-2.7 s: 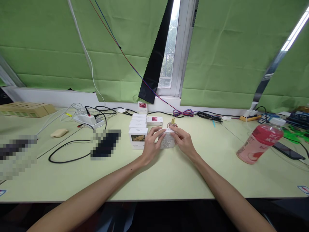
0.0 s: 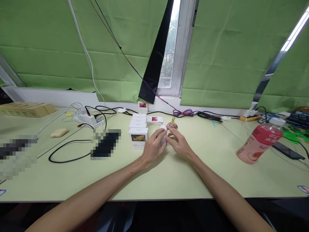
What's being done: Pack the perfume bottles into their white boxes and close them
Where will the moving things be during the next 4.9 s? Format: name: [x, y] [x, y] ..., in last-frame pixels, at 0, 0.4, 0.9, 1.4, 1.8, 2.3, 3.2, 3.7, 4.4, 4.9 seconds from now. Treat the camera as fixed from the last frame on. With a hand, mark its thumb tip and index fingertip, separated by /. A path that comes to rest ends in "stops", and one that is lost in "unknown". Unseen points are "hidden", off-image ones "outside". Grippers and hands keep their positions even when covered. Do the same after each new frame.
white perfume box with yellow-green picture: [164, 138] [163, 136] [164, 137] [165, 138] [163, 136] [159, 134] [150, 128] stops
left hand: [165, 139]/[168, 131] [163, 139]/[167, 130] [164, 144]/[168, 129] [168, 149]/[170, 132] [170, 154]/[174, 148] [174, 164]/[165, 168] [172, 163]/[164, 169] stops
right hand: [166, 138]/[165, 125] [164, 141]/[165, 124] [162, 142]/[166, 125] [165, 139]/[165, 128] [166, 136]/[165, 128] [160, 133]/[162, 124] [150, 134]/[152, 121] [151, 136]/[151, 120] [162, 133]/[160, 128] [165, 131]/[162, 125]

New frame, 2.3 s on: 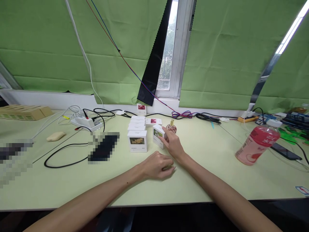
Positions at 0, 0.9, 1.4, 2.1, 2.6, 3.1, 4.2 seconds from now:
white perfume box with yellow-green picture: [158, 137] [149, 131] stops
right hand: [159, 136]/[161, 127] [149, 137]/[150, 123] [150, 139]/[150, 123] [161, 136]/[159, 130] [164, 133]/[161, 127] [163, 132]/[159, 125] [161, 134]/[155, 129]

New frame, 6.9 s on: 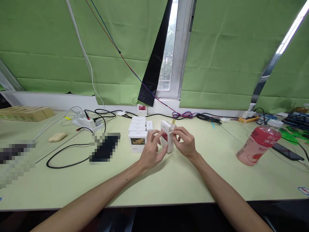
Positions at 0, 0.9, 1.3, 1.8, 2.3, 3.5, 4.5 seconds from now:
white perfume box with red picture: [167, 136] [165, 138] [166, 139] [166, 138] [166, 138] [166, 139] [168, 143]
round pink perfume bottle with gold cap: [173, 126] [173, 126] [173, 126] [173, 126] [173, 126] [173, 126] [179, 131]
left hand: [166, 145]/[166, 131] [167, 144]/[163, 133] [168, 145]/[164, 134] [168, 147]/[169, 134] [168, 148]/[167, 134] [169, 151]/[167, 135] [171, 153]/[171, 136]
right hand: [176, 134]/[171, 136] [175, 139]/[172, 141] [176, 137]/[173, 137] [177, 136]/[173, 138] [182, 130]/[179, 131] [173, 128]/[173, 118] [177, 132]/[180, 123]

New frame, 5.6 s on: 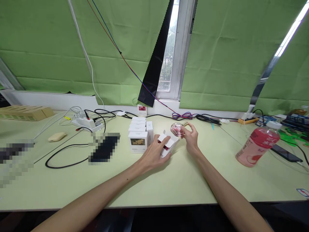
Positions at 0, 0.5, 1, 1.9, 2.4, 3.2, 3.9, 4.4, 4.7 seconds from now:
round pink perfume bottle with gold cap: [177, 130] [175, 132] [174, 132] [172, 134] [171, 135] [170, 135] [170, 136] stops
left hand: [170, 153]/[171, 137] [169, 152]/[171, 136] [169, 152]/[170, 136] [169, 152]/[170, 135] [169, 152]/[169, 135] [169, 149]/[165, 136] [170, 149]/[164, 138] stops
right hand: [181, 126]/[185, 122] [178, 127]/[182, 123] [177, 128]/[181, 123] [174, 130]/[179, 122] [172, 131]/[177, 124] [171, 132]/[177, 127] [170, 135]/[177, 129] [171, 132]/[177, 130] [177, 127]/[177, 131]

